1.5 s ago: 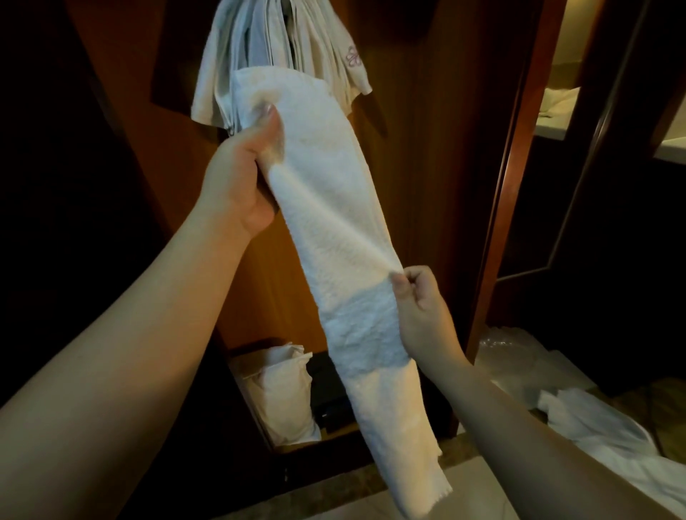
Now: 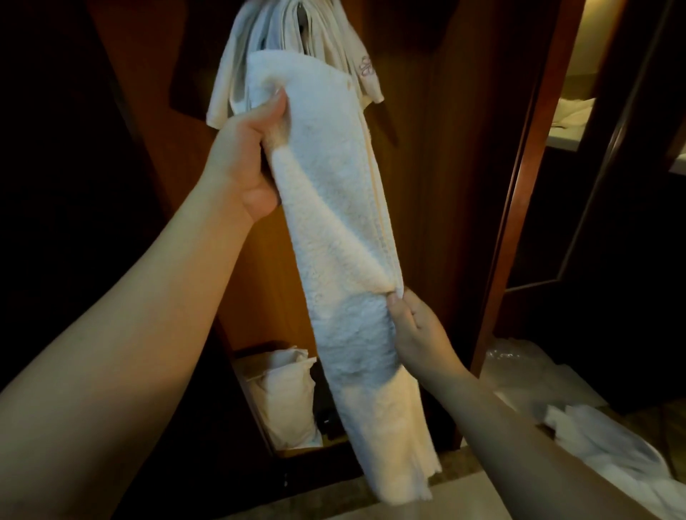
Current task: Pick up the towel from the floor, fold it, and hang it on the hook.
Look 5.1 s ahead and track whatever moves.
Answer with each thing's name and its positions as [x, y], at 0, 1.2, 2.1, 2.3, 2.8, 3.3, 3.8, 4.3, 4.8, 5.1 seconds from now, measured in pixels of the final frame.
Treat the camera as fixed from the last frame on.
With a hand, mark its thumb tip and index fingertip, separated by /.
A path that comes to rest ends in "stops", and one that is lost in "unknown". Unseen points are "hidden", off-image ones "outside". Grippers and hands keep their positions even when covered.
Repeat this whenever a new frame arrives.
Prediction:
white towel with dark blue flower: [343, 279] [367, 325] [367, 186] [373, 181] [387, 189] [371, 209] [394, 201] [426, 190] [403, 181] [408, 198]
left hand: [289, 97]/[304, 102] [315, 278]/[331, 299] [363, 250]/[352, 250] [362, 249]/[353, 245] [357, 223]/[352, 248] [389, 275]/[373, 278] [325, 278]/[325, 255] [293, 282]/[295, 277] [274, 305]/[287, 298] [312, 323]/[297, 299]
right hand: [387, 291]/[378, 309] [388, 258]/[359, 265] [369, 151]/[343, 186] [374, 148]/[354, 178] [391, 156]/[404, 179] [375, 172]/[391, 187] [405, 185]/[402, 223] [455, 159]/[451, 178] [451, 137]/[452, 142] [448, 157]/[455, 162]

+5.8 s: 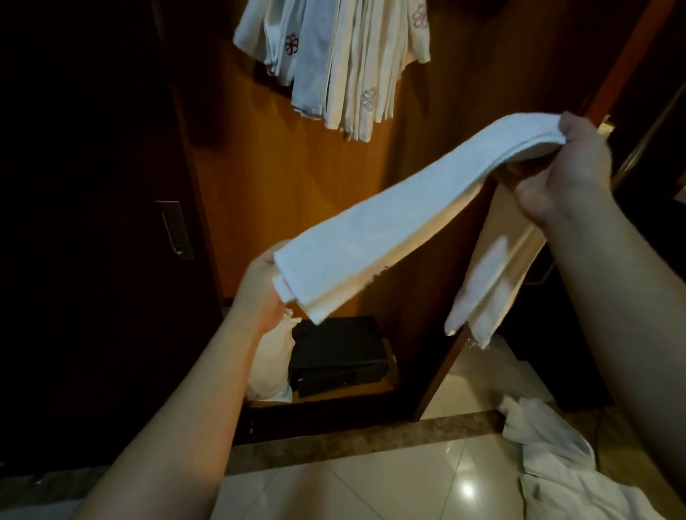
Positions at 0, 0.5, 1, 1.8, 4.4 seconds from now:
white towel with dark blue flower: [445, 188] [419, 203] [420, 184] [404, 118] outside
left hand: [294, 275]/[299, 260] [249, 247]/[259, 241] [249, 281]/[267, 279] [315, 230]/[345, 246] outside
right hand: [546, 120]/[526, 126] [497, 176]/[486, 177] [490, 170]/[459, 162] [438, 78]/[442, 92] outside

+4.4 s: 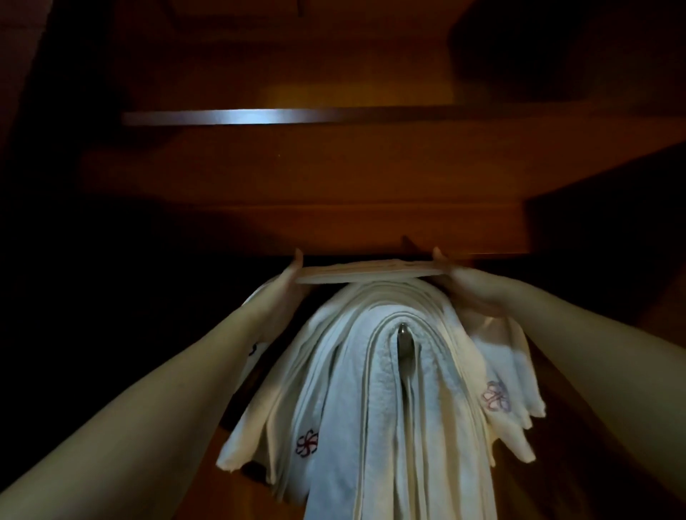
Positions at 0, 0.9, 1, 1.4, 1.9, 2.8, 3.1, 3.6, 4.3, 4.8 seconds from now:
white towel with dark blue flower: [375, 270] [391, 273] stops
left hand: [305, 247]/[327, 277] [265, 351]/[307, 379] [221, 338]/[269, 359] [287, 370]/[331, 394] [274, 404]/[320, 420] unknown
right hand: [426, 251]/[408, 261] [486, 360]/[459, 384] [517, 343]/[487, 368] [471, 375]/[439, 393] [502, 397]/[457, 422] unknown

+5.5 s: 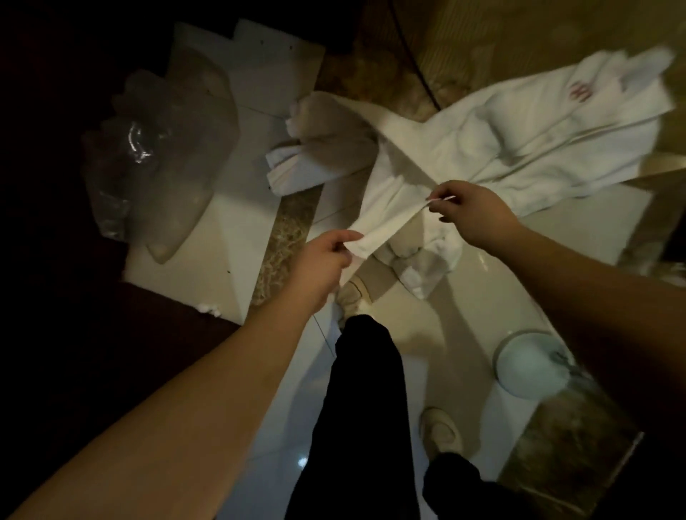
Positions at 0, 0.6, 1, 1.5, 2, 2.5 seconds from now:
white hand towel: [391, 177] [455, 507] hidden hidden hidden hidden
left hand: [345, 263]/[362, 242] [207, 503]/outside unknown
right hand: [430, 202]/[428, 207] [546, 336]/[541, 339] unknown

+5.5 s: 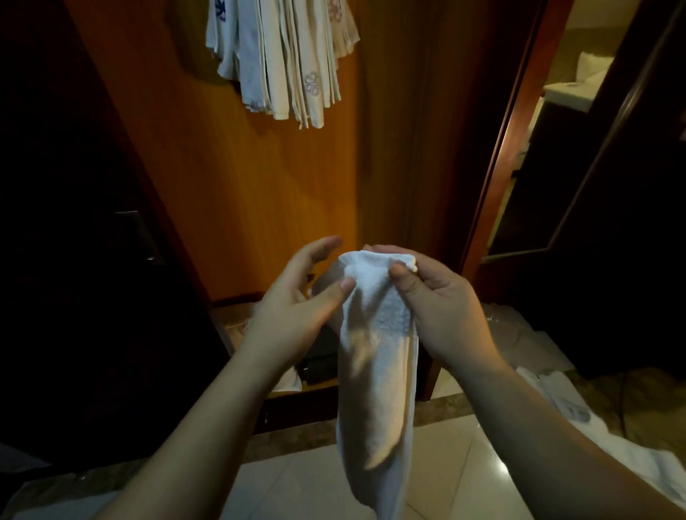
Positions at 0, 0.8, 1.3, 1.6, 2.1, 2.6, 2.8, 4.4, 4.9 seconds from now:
white hand towel: [377, 375] [432, 342] [409, 336] [387, 339] [375, 323] [372, 304] [356, 333] [343, 352] [338, 368]
left hand: [357, 278]/[350, 240] [386, 344]/[398, 329] [320, 293]/[319, 299] [296, 255]/[294, 258] [281, 223]/[295, 236] [287, 174]/[306, 185] [287, 200]/[302, 213] [288, 283]/[306, 283] unknown
right hand: [392, 262]/[369, 244] [473, 216]/[448, 208] [484, 217]/[466, 214] [468, 227]/[449, 224] [477, 204]/[449, 211] [491, 184]/[420, 199] [441, 246]/[401, 245] [396, 278]/[375, 282] unknown

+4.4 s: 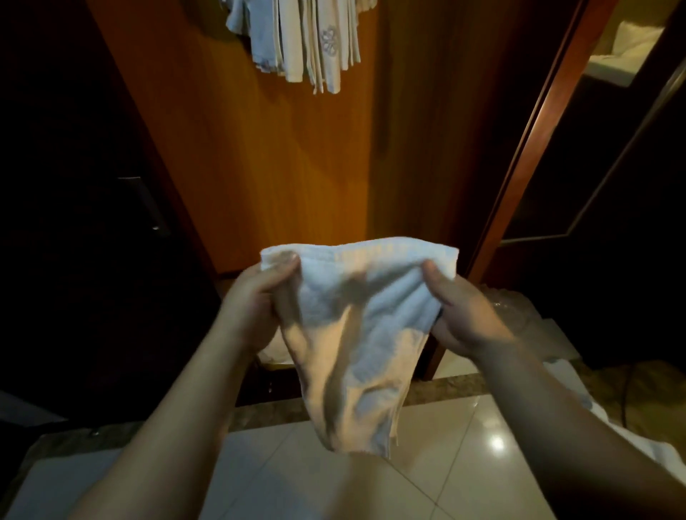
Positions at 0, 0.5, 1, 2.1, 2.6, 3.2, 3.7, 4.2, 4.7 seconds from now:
white hand towel: [356, 338] [352, 357] [345, 389] [392, 344] [361, 334] [427, 304] [412, 284] [415, 288] [426, 275]

